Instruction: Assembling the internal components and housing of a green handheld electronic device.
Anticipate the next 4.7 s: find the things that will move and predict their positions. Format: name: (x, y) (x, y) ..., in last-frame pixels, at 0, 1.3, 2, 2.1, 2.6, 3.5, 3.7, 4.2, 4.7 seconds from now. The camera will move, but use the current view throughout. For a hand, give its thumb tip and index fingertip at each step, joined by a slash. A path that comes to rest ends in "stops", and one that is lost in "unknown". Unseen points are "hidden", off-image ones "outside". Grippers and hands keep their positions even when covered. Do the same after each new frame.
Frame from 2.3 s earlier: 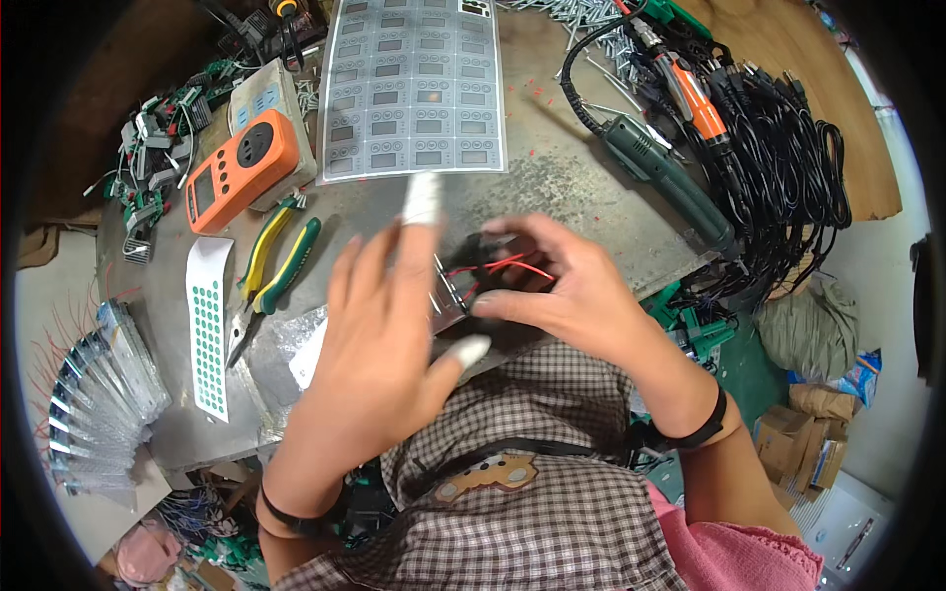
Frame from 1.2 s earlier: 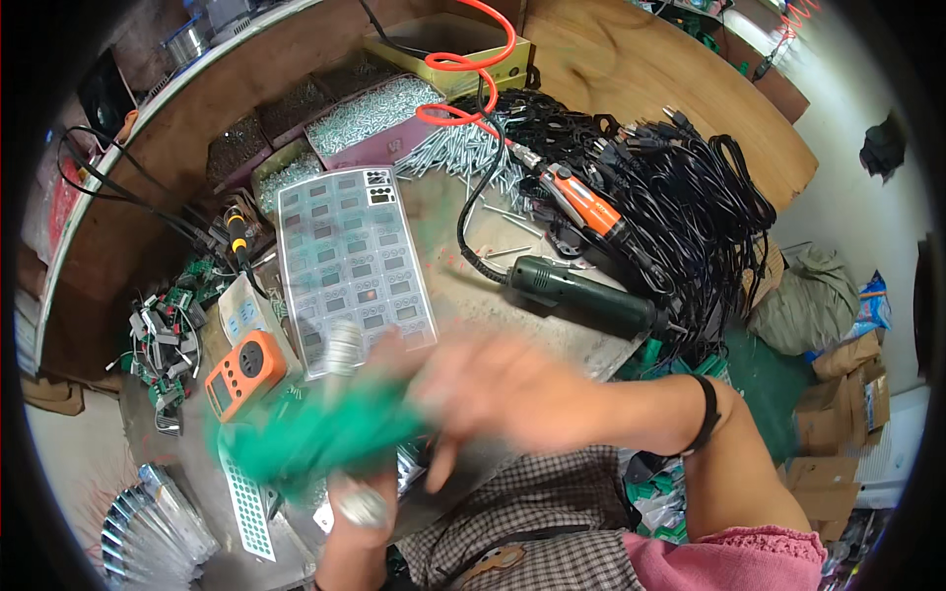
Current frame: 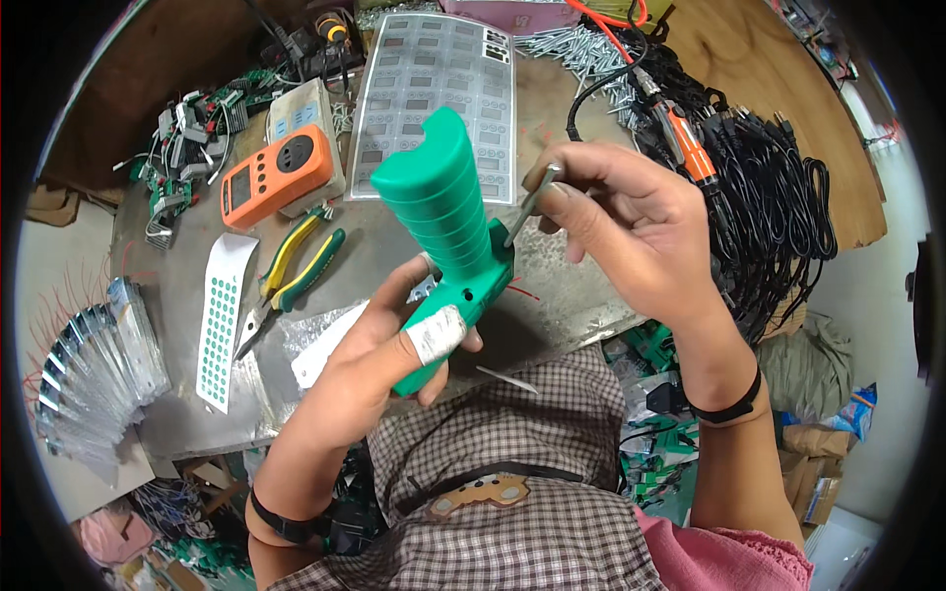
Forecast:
green plastic housing half: (461, 259) (460, 269) (527, 247) (499, 243) (526, 239) (533, 236) (524, 240) (517, 258) (513, 246)
bubble-wrapped metal heating plate with red wires: (347, 332) (347, 332) (411, 330) (411, 329) (407, 337) (393, 355) (386, 358) (376, 367) (347, 378)
dark green electric screwdriver: (663, 218) (663, 218) (663, 218) (663, 218) (663, 218) (648, 247) (641, 253) (644, 256) (635, 214)
long silver bolt: (531, 205) hidden (475, 270) (508, 241) hidden hidden hidden hidden (497, 267)
long silver bolt: (507, 380) (489, 271) (491, 313) (494, 312) (502, 308) (516, 302) (515, 302) (512, 304) hidden
left hand: (439, 316)/(445, 263) (385, 267)/(433, 257) (461, 353)/(434, 260) (454, 353)/(428, 267) (485, 247)/(478, 238) (502, 233)/(492, 240) (499, 234)/(489, 237) (496, 242)/(484, 236) (464, 205)/(468, 206)
right hand: (546, 202)/(532, 170) (479, 301)/(498, 273) (561, 252)/(533, 224) (538, 251)/(510, 228) (557, 262)/(530, 241) (741, 189)/(712, 183) (727, 201)/(699, 195) (733, 204)/(703, 185) (725, 155)/(695, 150)

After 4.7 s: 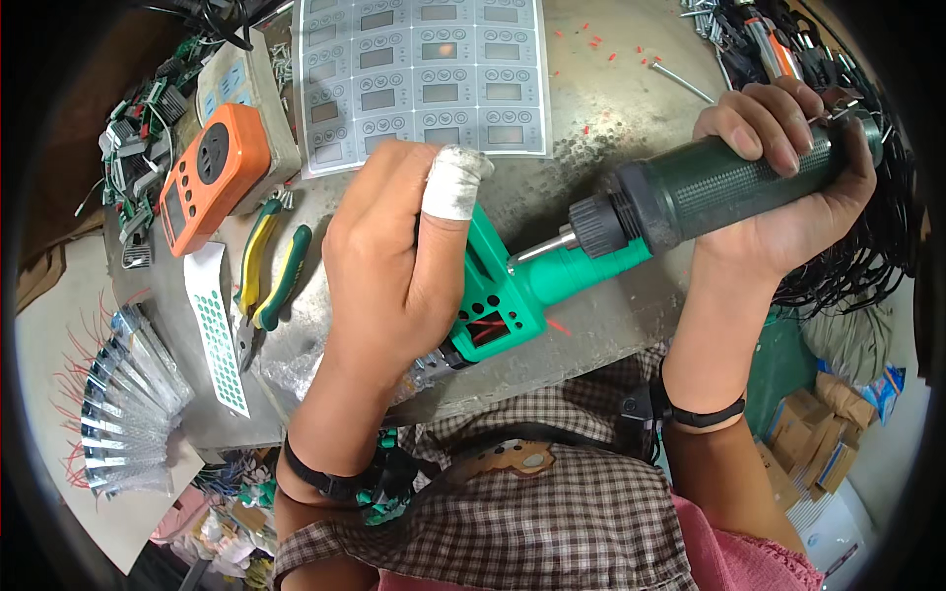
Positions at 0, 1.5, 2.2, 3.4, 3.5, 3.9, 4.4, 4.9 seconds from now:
green plastic housing half: (525, 281) (469, 297) (469, 297) (498, 312) (489, 327) (492, 273) (502, 319) (499, 306)
bubble-wrapped metal heating plate with red wires: (355, 372) (420, 299) (420, 299) (332, 355) (329, 373) (330, 337) (367, 329) (355, 334)
dark green electric screwdriver: (717, 185) hidden (742, 202) stops
white strip of green dot stickers: (216, 328) (287, 296) (359, 291) (161, 346) (149, 355) (200, 346) stops
left hand: (453, 177)/(463, 171) (268, 380)/(221, 273) (379, 306)/(246, 169) (158, 328)/(105, 310) (143, 339)/(92, 325) (447, 342)/(413, 280) (473, 322)/(465, 238) (478, 340)/(487, 263)
right hand: (860, 148)/(820, 121) (498, 376)/(415, 58) (446, 277)/(441, 263) (579, 308)/(537, 239) (574, 324)/(539, 258) (512, 222)/(492, 185) (508, 238)/(443, 186) (499, 227)/(456, 187)

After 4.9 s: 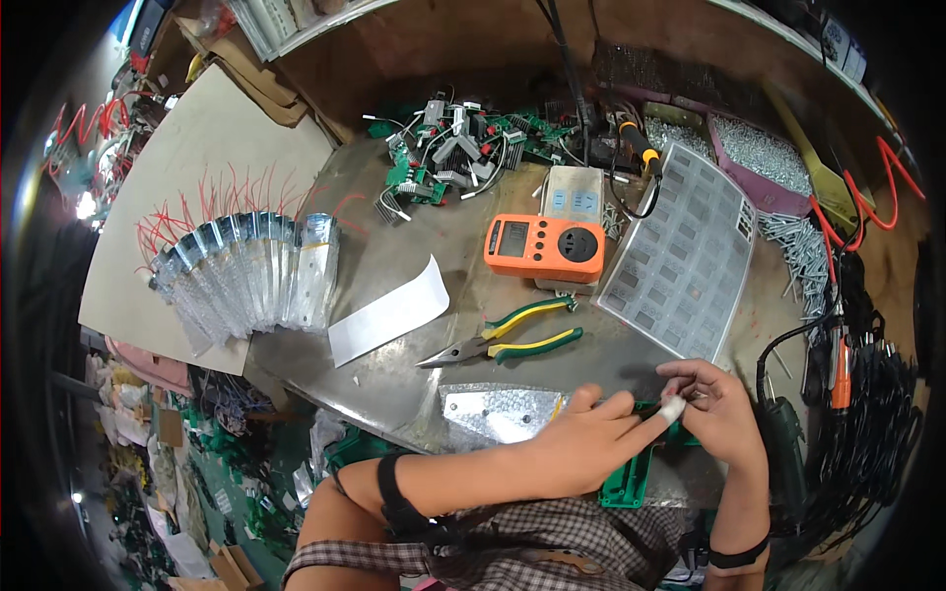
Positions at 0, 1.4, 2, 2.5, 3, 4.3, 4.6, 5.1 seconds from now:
bubble-wrapped metal heating plate with red wires: (517, 414) (575, 432) (575, 432) (586, 423) (571, 423) stops
green circuit board with heatsink and sensor wire: hidden (700, 463) (732, 470) (743, 478) (724, 491) (693, 469) (700, 462) (696, 469)
left hand: (623, 461)/(669, 417) (570, 463)/(613, 410) (612, 442)/(645, 429) (612, 391)/(614, 361) (585, 405)/(591, 366) (589, 406)/(585, 360) (580, 404)/(586, 367) (584, 404)/(581, 359)
right hand: (671, 405)/(664, 371) (687, 454)/(670, 403) (697, 457)/(712, 422) (710, 462)/(729, 426) (688, 482)/(709, 437) (658, 449)/(676, 417) stops

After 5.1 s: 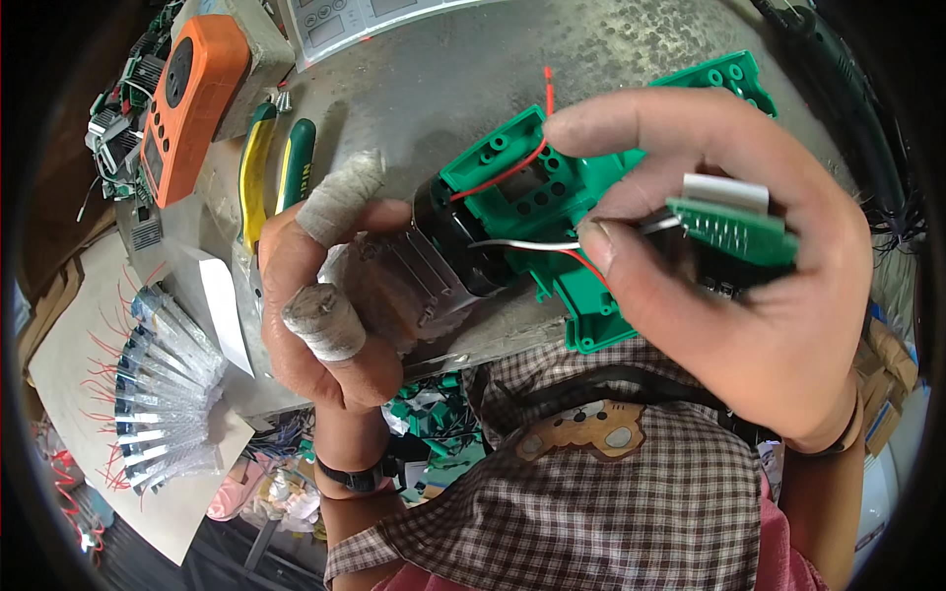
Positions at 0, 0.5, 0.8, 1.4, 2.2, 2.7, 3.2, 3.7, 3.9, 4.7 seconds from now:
green plastic housing half: (569, 185) (581, 168) (592, 238) (580, 327) (586, 305) (605, 300) (543, 81) (568, 153) (566, 165) (556, 134)
bubble-wrapped metal heating plate with red wires: (399, 273) (395, 296) (358, 344) (360, 379) (355, 373) (371, 373) (370, 254) (333, 294) (329, 296) (299, 332)
green circuit board with heatsink and sensor wire: (732, 232) (724, 354) (709, 463) (693, 496) (695, 515) (616, 474) (470, 191) (547, 159) (562, 148) (546, 235)
long silver bolt: hidden hidden (492, 227) (459, 323) (457, 304) hidden hidden hidden hidden hidden
left hand: (306, 309)/(335, 167) (448, 304)/(352, 238) (430, 292)/(309, 335) (414, 337)/(326, 384) (427, 328)/(317, 368) (428, 309)/(306, 354) (427, 271)/(346, 192) (516, 283)/(526, 207) (506, 270)/(523, 201) (462, 226)/(308, 68)
right hand: (616, 217)/(586, 123) (625, 332)/(605, 247) (664, 395)/(651, 384) (619, 473)/(595, 465) (614, 488)/(600, 499) (586, 405)/(544, 393) (498, 203)/(468, 164) (436, 103)/(430, 59) (464, 86)/(442, 28) (518, 110)/(519, 14)

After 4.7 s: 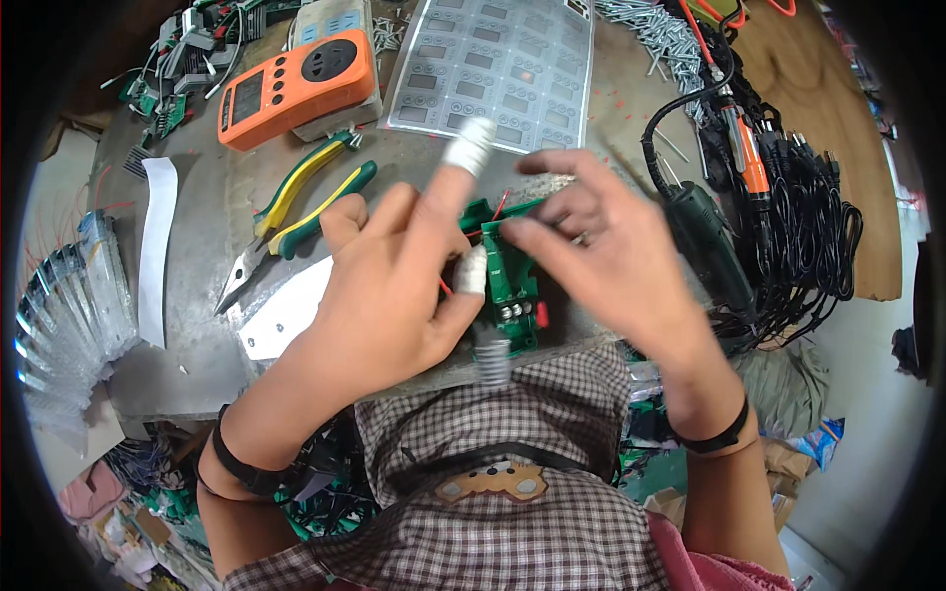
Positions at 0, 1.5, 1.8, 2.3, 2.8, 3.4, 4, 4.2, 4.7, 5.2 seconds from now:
green plastic housing half: (510, 244) (523, 238) (521, 234) (508, 238) (488, 235) (503, 253) (507, 277) (503, 257) (506, 289) (541, 247)
bubble-wrapped metal heating plate with red wires: (310, 303) (301, 300) (289, 308) (284, 323) (277, 331) (275, 326) (309, 321) (319, 328) (348, 311) (326, 316)
green circuit board with heatsink and sensor wire: (510, 288) (500, 271) (494, 272) (480, 318) (473, 329) (484, 302) (489, 303) (483, 299) (506, 292) (491, 296)
gray sheet of control panel labels: (495, 66) (495, 66) (495, 66) (495, 66) (495, 66) (495, 66) (495, 66) (495, 66) (495, 66) (497, 42)
left hand: (451, 276)/(438, 137) (439, 272)/(452, 117) (448, 258)/(451, 120) (484, 278)/(444, 136) (485, 272)/(446, 132) (468, 246)/(451, 107) (425, 262)/(416, 193) (440, 246)/(438, 192) (489, 198)/(460, 186) (485, 282)/(440, 167)
right hand: (518, 216)/(532, 165) (501, 158)/(498, 132) (513, 402)/(493, 310) (523, 379)/(485, 311) (522, 383)/(484, 305) (507, 378)/(471, 309) (456, 209)/(470, 171) (477, 253)/(504, 208) (475, 225)/(492, 209) (562, 70)/(588, 102)

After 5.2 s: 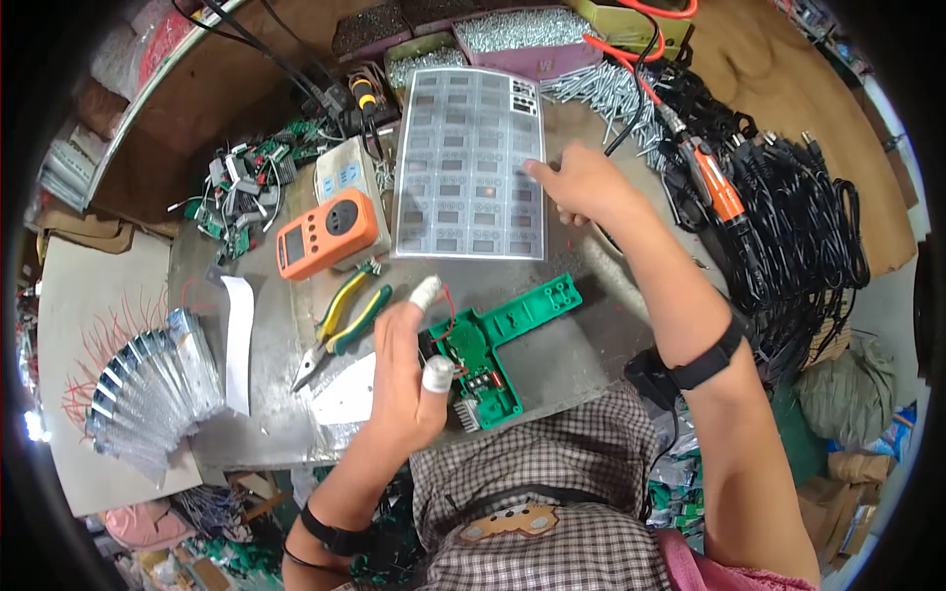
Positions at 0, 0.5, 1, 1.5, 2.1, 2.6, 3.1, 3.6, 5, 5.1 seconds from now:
bubble-wrapped metal heating plate with red wires: (362, 387) (356, 381) (341, 384) stops
dark green electric screwdriver: (683, 288) (683, 288) (694, 278) (513, 58) (524, 131) (495, 109) (599, 239) (570, 319) (593, 364) (641, 359)
gray sheet of control panel labels: (470, 163) (509, 64) (523, 101) stops
small silver screw: hidden hidden hidden hidden hidden hidden (476, 301) (448, 359) hidden hidden
left hand: (454, 361)/(428, 286) (470, 384)/(433, 314) (442, 369)/(427, 299) (466, 378)/(439, 307) (425, 270)/(408, 216) (428, 264)/(416, 220) (451, 321)/(467, 277) (464, 367)/(480, 328) (462, 340)/(474, 303) (457, 359)/(466, 315)
right hand: (525, 173)/(560, 190) (566, 44)/(576, 56) (695, 309)/(721, 254) (476, 61)/(479, 50) (629, 27)/outside (517, 59)/(472, 34) (821, 143)/(725, 68) (811, 311)/(720, 189) (741, 339)/(642, 217) (803, 334)/(729, 215)

